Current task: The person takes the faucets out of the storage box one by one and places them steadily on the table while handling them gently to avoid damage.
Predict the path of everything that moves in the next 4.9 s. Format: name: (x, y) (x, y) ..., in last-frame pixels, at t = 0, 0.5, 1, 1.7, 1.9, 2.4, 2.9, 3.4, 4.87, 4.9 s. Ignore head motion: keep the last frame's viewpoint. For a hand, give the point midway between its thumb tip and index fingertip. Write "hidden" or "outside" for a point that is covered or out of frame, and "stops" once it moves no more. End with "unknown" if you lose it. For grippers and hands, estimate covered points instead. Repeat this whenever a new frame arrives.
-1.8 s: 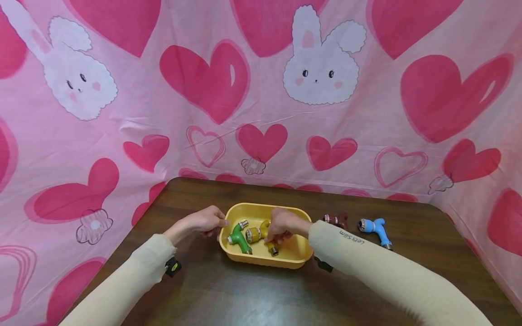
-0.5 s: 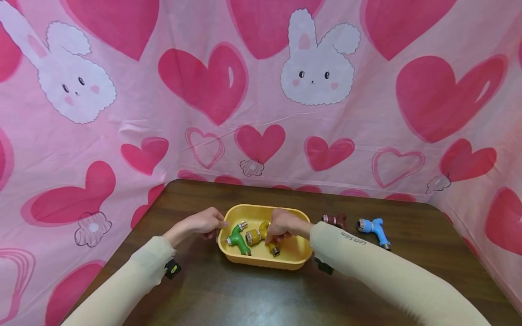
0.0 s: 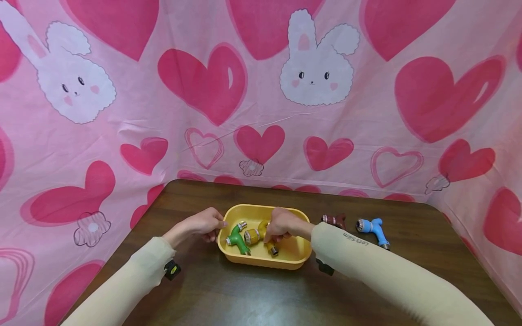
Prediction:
yellow faucet: (262, 235) (263, 234) (266, 232) (270, 231) (271, 230) (276, 229) (279, 228) (283, 227) (292, 228) (292, 228)
right hand: (270, 243) (271, 242) (273, 239) (277, 241) (278, 240) (284, 239) (286, 238) (290, 237) (300, 238) (300, 238)

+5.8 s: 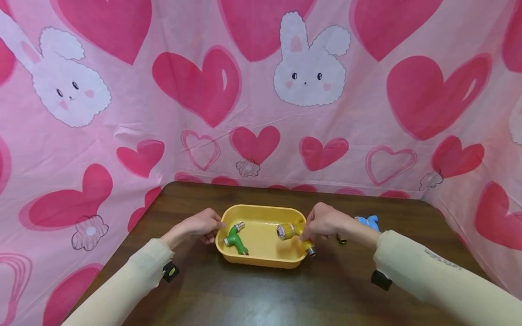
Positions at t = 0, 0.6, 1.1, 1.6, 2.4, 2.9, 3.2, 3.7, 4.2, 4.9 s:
yellow faucet: (298, 230) (303, 231) (307, 233) (313, 237) (322, 238) (328, 240) (330, 241) (335, 244) (338, 248) (340, 252)
right hand: (305, 241) (310, 242) (316, 244) (321, 248) (329, 251) (335, 254) (338, 256) (342, 259) (345, 262) (347, 266)

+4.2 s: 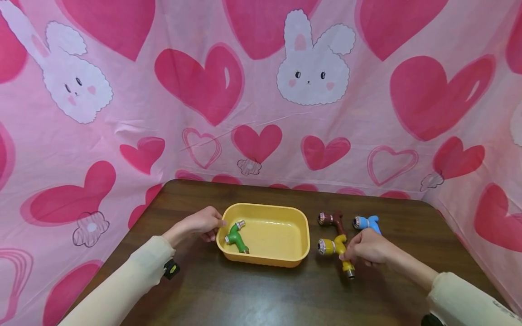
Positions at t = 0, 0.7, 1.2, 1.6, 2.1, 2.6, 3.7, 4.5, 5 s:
yellow faucet: (339, 248) (341, 252) (343, 254) (344, 254) stops
right hand: (346, 262) (348, 265) (349, 268) (351, 269) (351, 269) (351, 270) (353, 273) (353, 273) (355, 269)

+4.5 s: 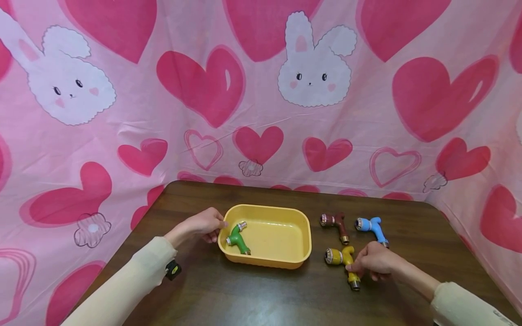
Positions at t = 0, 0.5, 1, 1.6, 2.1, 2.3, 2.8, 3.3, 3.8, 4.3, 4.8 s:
right hand: (355, 275) (357, 270) (359, 265) (350, 255) (343, 254) (339, 254) (332, 253) (323, 251) (316, 249) (310, 249) (303, 248)

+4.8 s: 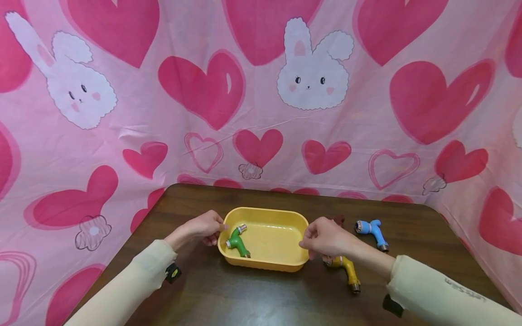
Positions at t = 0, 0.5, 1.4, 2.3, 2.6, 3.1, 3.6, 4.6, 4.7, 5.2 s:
right hand: (303, 250) (297, 247) (288, 243) (281, 238) (277, 238) (269, 238) (266, 240) (259, 239) (258, 239) (254, 242)

